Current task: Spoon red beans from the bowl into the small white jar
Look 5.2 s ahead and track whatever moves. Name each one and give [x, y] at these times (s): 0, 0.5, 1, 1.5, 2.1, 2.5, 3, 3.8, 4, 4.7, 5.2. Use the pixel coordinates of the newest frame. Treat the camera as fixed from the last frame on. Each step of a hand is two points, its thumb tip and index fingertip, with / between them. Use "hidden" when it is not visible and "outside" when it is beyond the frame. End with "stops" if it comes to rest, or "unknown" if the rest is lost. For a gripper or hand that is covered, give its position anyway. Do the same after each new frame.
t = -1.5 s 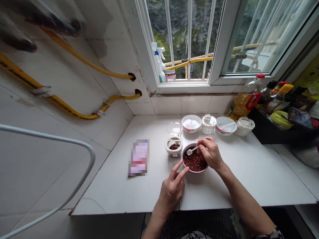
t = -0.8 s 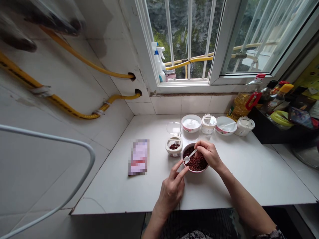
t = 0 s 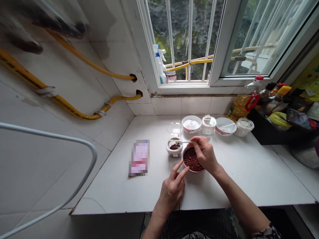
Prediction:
small white plastic spoon: [183, 142] [195, 149] [194, 153] [194, 151] [183, 143] [194, 148] [193, 151] [183, 143] [182, 144] [191, 156] [193, 151]
right hand: [193, 141]/[190, 142] [201, 145]/[197, 148] [198, 147]/[196, 152] [201, 144]/[199, 146] [191, 142]/[188, 145] [200, 144]/[196, 147] [199, 146]/[196, 150] [192, 143]/[188, 144] [192, 145]/[187, 147] [197, 149]/[194, 153] [200, 143]/[198, 145]

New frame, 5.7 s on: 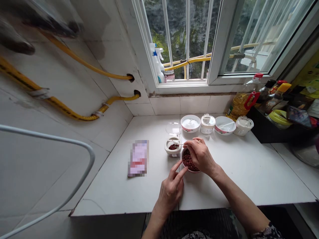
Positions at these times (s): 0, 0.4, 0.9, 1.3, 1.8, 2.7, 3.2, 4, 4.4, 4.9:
small white plastic spoon: [179, 145] [192, 151] [191, 153] [192, 152] [192, 152] [192, 154] [193, 153] [192, 152] [184, 141] [195, 153]
right hand: [189, 146]/[182, 148] [197, 147]/[194, 151] [197, 146]/[195, 150] [198, 146]/[194, 150] [198, 146]/[195, 150] [197, 149]/[193, 153] [198, 147]/[195, 151] [199, 145]/[196, 147] [193, 141]/[189, 142] [201, 147]/[197, 151]

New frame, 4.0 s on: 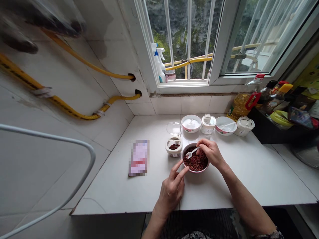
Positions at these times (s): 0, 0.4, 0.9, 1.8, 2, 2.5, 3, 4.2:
small white plastic spoon: [193, 152] [185, 141] [196, 153] [193, 150] [188, 142] [192, 146] [194, 156] [194, 154]
right hand: [199, 145]/[197, 148] [194, 141]/[189, 142] [201, 147]/[198, 151] [200, 143]/[198, 145] [197, 140]/[194, 141] [200, 142]/[196, 145] [198, 150]/[195, 154] [199, 147]/[196, 151]

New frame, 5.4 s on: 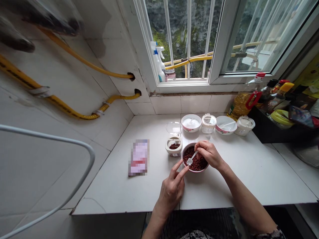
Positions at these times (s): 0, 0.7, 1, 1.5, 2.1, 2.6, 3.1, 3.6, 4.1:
small white plastic spoon: [193, 157] [195, 155] [195, 154] [195, 152] [180, 144] [200, 144] [195, 153] [193, 155] [193, 152]
right hand: [198, 149]/[197, 153] [201, 146]/[198, 150] [200, 146]/[198, 150] [201, 145]/[198, 148] [188, 143]/[183, 145] [205, 141]/[202, 145] [199, 146]/[196, 152] [197, 148]/[195, 153] [199, 145]/[197, 147]

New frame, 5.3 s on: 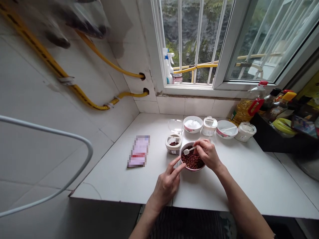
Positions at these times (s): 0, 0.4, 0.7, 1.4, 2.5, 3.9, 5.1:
small white plastic spoon: [191, 149] [189, 152] [191, 150] [182, 142] [190, 153] [190, 153] [191, 151]
left hand: [177, 172]/[187, 164] [176, 173]/[186, 164] [177, 173]/[186, 163] [177, 173]/[187, 162] [177, 173]/[186, 164] [177, 173]/[186, 164] [141, 166]/[139, 152]
right hand: [197, 146]/[193, 149] [195, 147]/[193, 151] [197, 144]/[195, 146] [192, 144]/[187, 143] [196, 147]/[193, 151] [197, 146]/[195, 148] [197, 145]/[195, 147]

